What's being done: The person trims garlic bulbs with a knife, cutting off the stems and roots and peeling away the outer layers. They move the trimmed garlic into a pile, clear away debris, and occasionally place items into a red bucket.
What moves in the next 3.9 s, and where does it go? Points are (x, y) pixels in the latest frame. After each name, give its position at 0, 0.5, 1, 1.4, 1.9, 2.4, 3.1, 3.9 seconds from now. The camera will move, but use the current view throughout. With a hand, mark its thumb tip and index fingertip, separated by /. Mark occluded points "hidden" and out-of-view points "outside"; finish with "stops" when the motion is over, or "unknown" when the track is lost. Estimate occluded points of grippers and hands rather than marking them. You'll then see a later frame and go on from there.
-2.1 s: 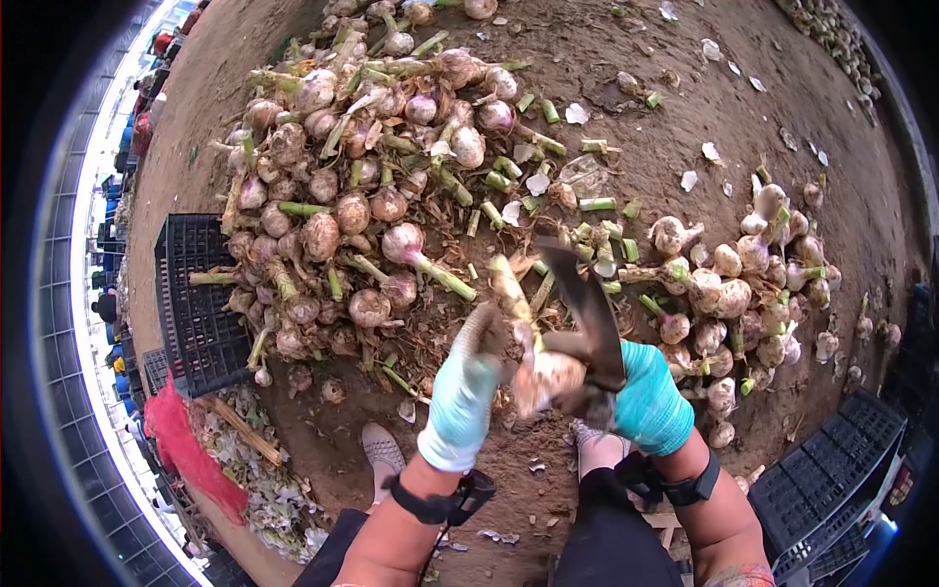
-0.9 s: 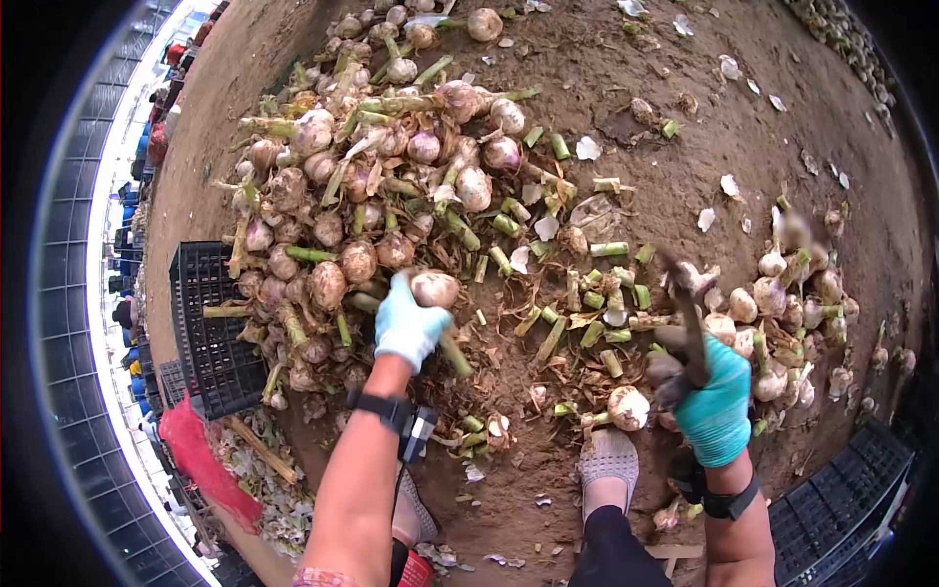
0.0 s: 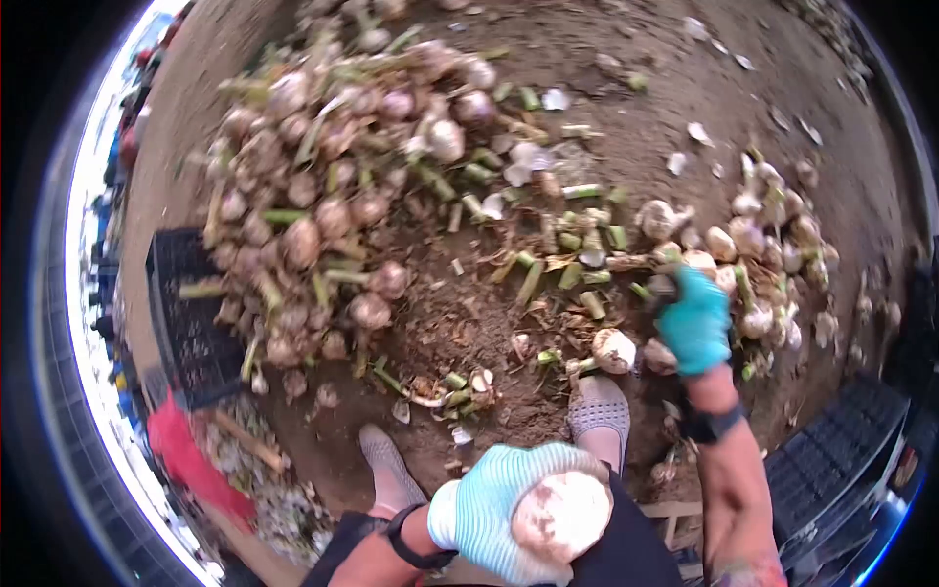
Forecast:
curved knife: (663, 291) (580, 332) (801, 227) (733, 225) (496, 399) (654, 276) (655, 303) (475, 354)
purple garlic bulb with green stalk: (562, 514) (532, 400) (602, 302) hidden hidden hidden hidden hidden
pinkish garlic bulb: (389, 279) (389, 279) (389, 279) (398, 280) (519, 355) (511, 391) (480, 369) hidden
muddy garlic bulb: (370, 310) (370, 310) (370, 310) (370, 310) (370, 310) (370, 310) (370, 310) (447, 317)
left hand: (548, 468)/(550, 399) (522, 366)/(531, 330) (562, 356)/(544, 274) (402, 306)/(385, 261) (553, 402)/(528, 329) (561, 441)/(520, 342) (488, 346)/(482, 317) (481, 358)/(429, 301)
right hand: (656, 288)/(653, 275) (594, 402)/(565, 342) (759, 264)/(747, 245) (691, 270)/(684, 244) (572, 390)/(568, 368) (624, 331)/(604, 327) (649, 311)/(644, 284) (541, 368)/(538, 339)

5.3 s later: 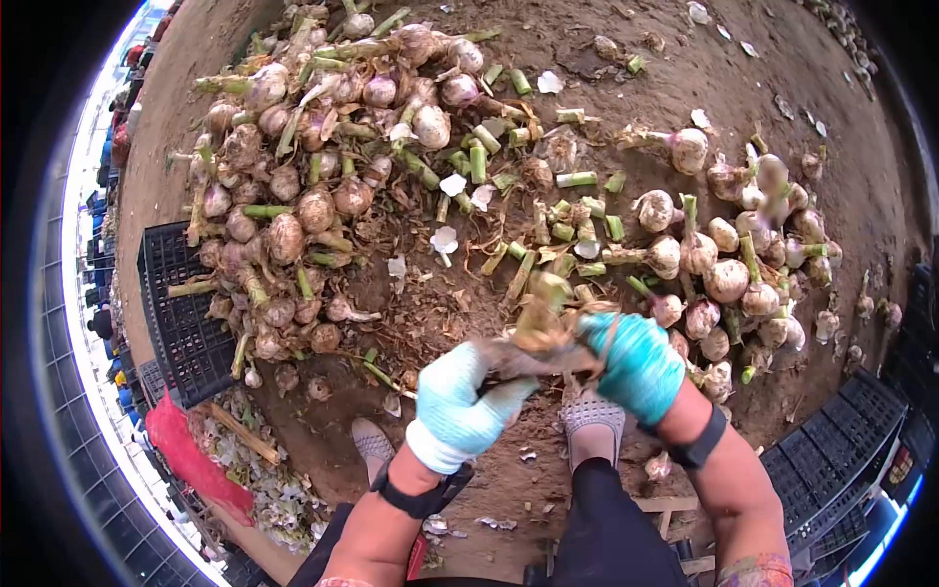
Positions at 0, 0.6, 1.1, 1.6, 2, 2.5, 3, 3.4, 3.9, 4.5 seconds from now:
curved knife: (536, 358) (844, 353) (818, 333) (813, 352) (784, 370) (709, 368) (532, 450) (495, 468) (502, 358) (523, 365)
purple garlic bulb with dry stalk: (459, 90) (459, 90) (451, 257) (543, 380) (543, 380) (552, 379) (546, 421) (504, 438) (480, 458) (463, 444)
bunch of cut stalks and peels: (565, 242) (565, 242) (565, 242) (589, 277) (424, 404) (407, 423) stops
left hand: (525, 384)/(523, 356) (568, 183)/(540, 116) (440, 332)/(444, 288) (623, 261)/(625, 203) (436, 423)/(434, 381) (568, 393)/(532, 374) (567, 462)/(541, 398) (536, 463)/(512, 417) (522, 482)/(467, 415) (479, 436)/(470, 425)
right hand: (598, 360)/(591, 341) (810, 360)/(801, 347) (776, 366)/(774, 355) (763, 389)/(760, 374) (736, 412)/(731, 394) (668, 429)/(669, 401) (602, 444)/(589, 412) (548, 435)/(542, 413) (516, 441)/(502, 419) (578, 382)/(566, 364)

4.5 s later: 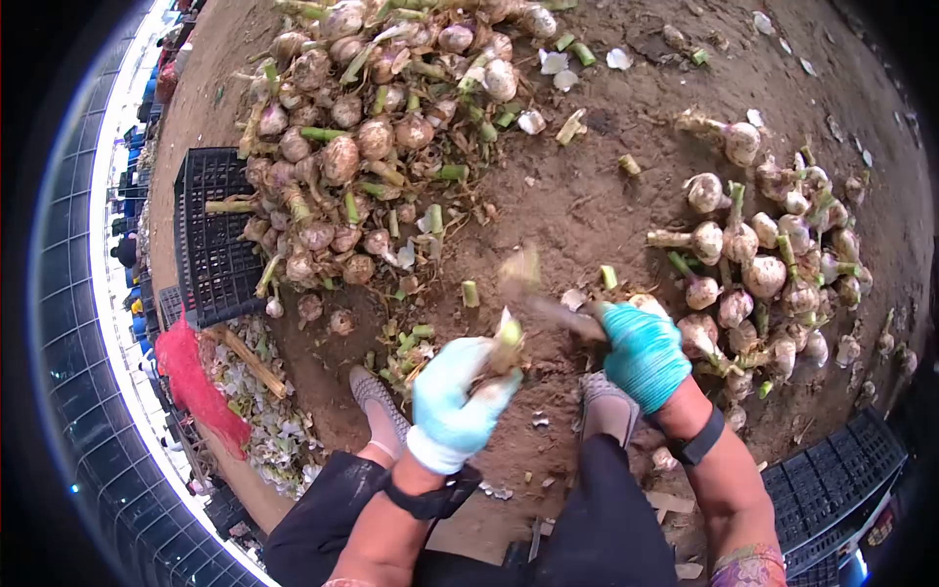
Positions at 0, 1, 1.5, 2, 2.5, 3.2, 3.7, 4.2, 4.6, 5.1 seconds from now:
curved knife: (560, 314) (779, 352) (767, 301) (768, 289) hidden hidden hidden (571, 326) (444, 333) (384, 353)
small brown garlic bulb: (342, 320) (342, 320) (342, 320) (342, 320) hidden hidden hidden (342, 322) (367, 308) (429, 327)
wooden stool: hidden (579, 505) (541, 500) (477, 496) (459, 493) stops
left hand: (507, 373)/(501, 359) (578, 538)/(587, 546) (513, 544)/(508, 544) (422, 516)/(437, 498) (233, 490)/(217, 456) (187, 450)/(188, 432) (171, 444)/(172, 421) (324, 355)/(307, 321) (350, 335)/(350, 298) (409, 384)/(411, 315)
right hand: (612, 341)/(603, 319) (761, 356)/(760, 343) (735, 324)/(738, 316) (701, 305)/(707, 282) unknown

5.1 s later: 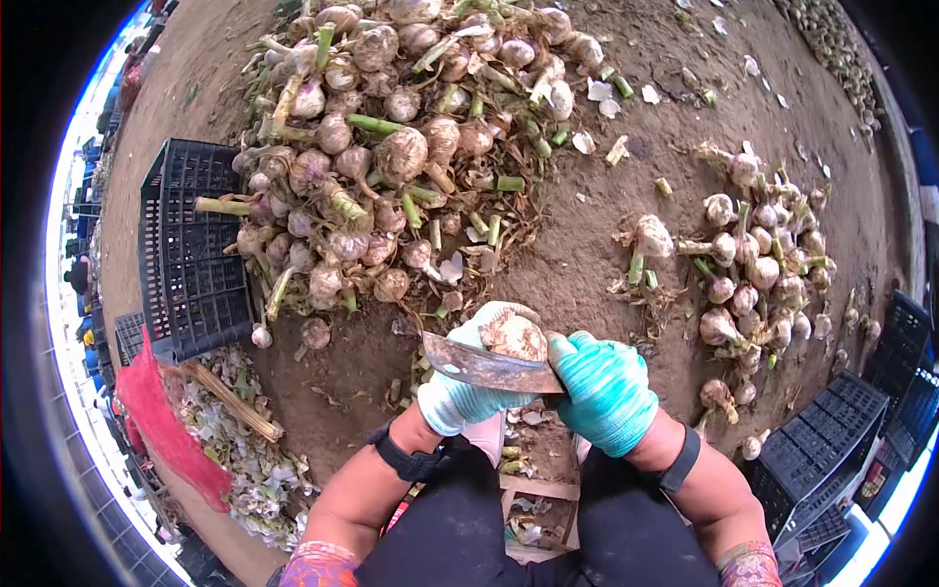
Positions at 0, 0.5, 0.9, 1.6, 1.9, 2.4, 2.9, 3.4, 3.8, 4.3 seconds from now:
curved knife: (491, 367) (661, 254) (589, 282) (838, 294) (737, 243) (513, 356) (517, 370) (587, 288) (556, 307) (803, 311)
small brown garlic bulb: (514, 338) (524, 349) (532, 352) hidden hidden hidden hidden hidden hidden hidden
brown garlic bulb: (390, 285) (390, 285) (390, 285) (390, 285) (388, 280) (527, 323) (528, 336) (560, 340) (519, 333) hidden
left hand: (544, 393)/(530, 321) (573, 397)/(548, 320) (542, 321)/(541, 297) (413, 313)/(366, 296) (380, 298)/(386, 267) (542, 371)/(526, 303) (552, 382)/(537, 327) (576, 388)/(570, 300) (535, 336)/(536, 320) (495, 285)/(450, 259)
right hand: (557, 387)/(552, 345) (624, 291)/(615, 289) (570, 348)/(570, 296) (800, 297)/(799, 279) (679, 275)/(679, 256) (568, 376)/(564, 332) (558, 358)/(554, 318) (585, 341)/(579, 332) (579, 347)/(578, 298) (774, 304)/(768, 298)

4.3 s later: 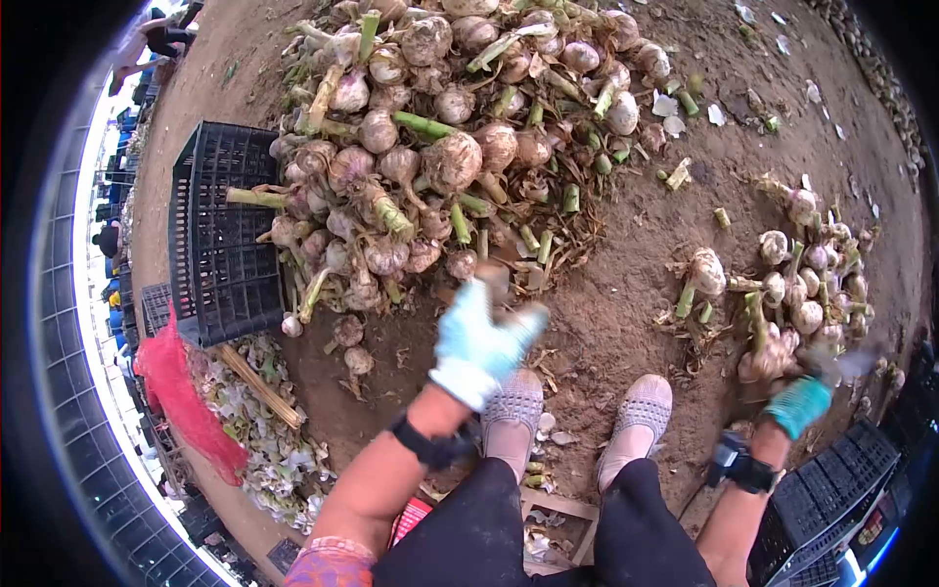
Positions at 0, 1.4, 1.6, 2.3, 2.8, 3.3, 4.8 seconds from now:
curved knife: (839, 367) (647, 315) (619, 345) (840, 318) (670, 335) (561, 375) (617, 343)
small pink garlic bulb: (461, 264) (603, 373) (579, 378) hidden hidden hidden hidden
large muddy garlic bulb: (452, 161) (452, 161) (452, 161) (456, 159) (620, 311) (580, 345) (594, 372)
left hand: (544, 314)/(497, 278) (615, 418)/(602, 326) (577, 349)/(583, 336) (489, 215)/(451, 136) (635, 373)/(628, 271) (610, 412)/(604, 318) (633, 400)/(634, 366)
right hand: (814, 355)/(809, 347) (621, 379)/(615, 360) (614, 399)/(620, 344) (792, 321)/(796, 307) (643, 349)/(647, 300) (631, 401)/(635, 353) (659, 380)/(665, 358)

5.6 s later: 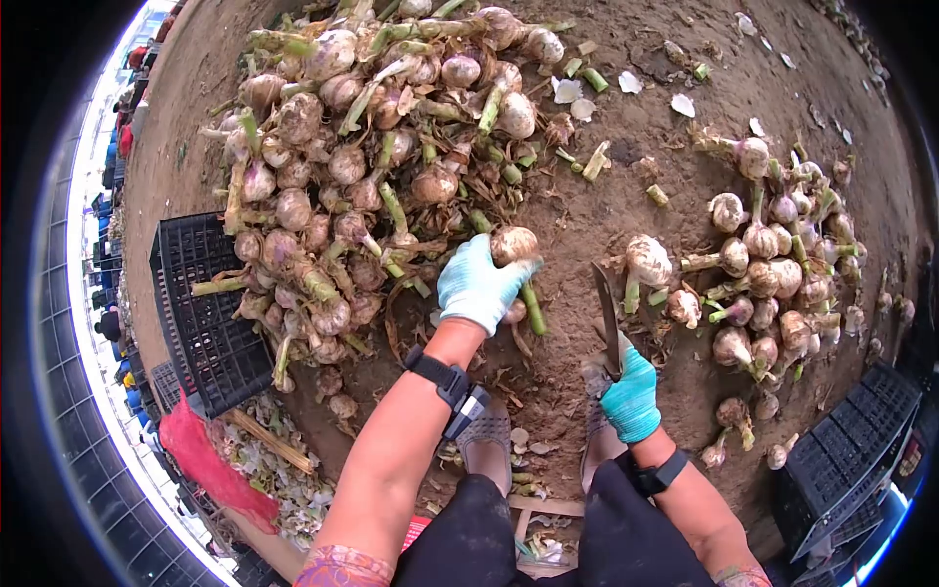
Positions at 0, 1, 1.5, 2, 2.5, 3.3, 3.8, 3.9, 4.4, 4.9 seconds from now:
curved knife: (607, 320) (646, 318) (515, 359) (631, 302) (532, 350) (560, 336) (490, 390) (595, 364) (610, 310) (618, 308)
tan garlic bulb with green stalk: (514, 245) (516, 433) (494, 392) (759, 358) hidden hidden hidden hidden hidden hidden
small garlic bulb with thin stalk: (512, 310) (512, 310) (512, 310) (512, 310) (533, 346) (521, 406) (487, 397) (474, 383) hidden hidden
small purplish garlic bulb: (349, 227) (349, 227) (349, 227) (349, 227) (349, 227) (349, 227) (349, 227) (349, 227) (348, 228) (469, 294)
left hand: (536, 263)/(497, 251) (548, 475)/(538, 393) (508, 389)/(508, 380) (544, 348)/(503, 296) (551, 377)/(530, 326) (544, 440)/(528, 367) (502, 385)/(509, 374) (489, 380)/(489, 366) (399, 279)/(388, 238) (489, 379)/(503, 357)
right hand: (585, 366)/(603, 330) (615, 365)/(608, 357) (548, 407)/(546, 358) (624, 357)/(619, 328) (580, 383)/(574, 345) (554, 406)/(549, 380) (554, 413)/(533, 371) (586, 371)/(579, 340) (602, 361)/(601, 335) (600, 364)/(606, 334)

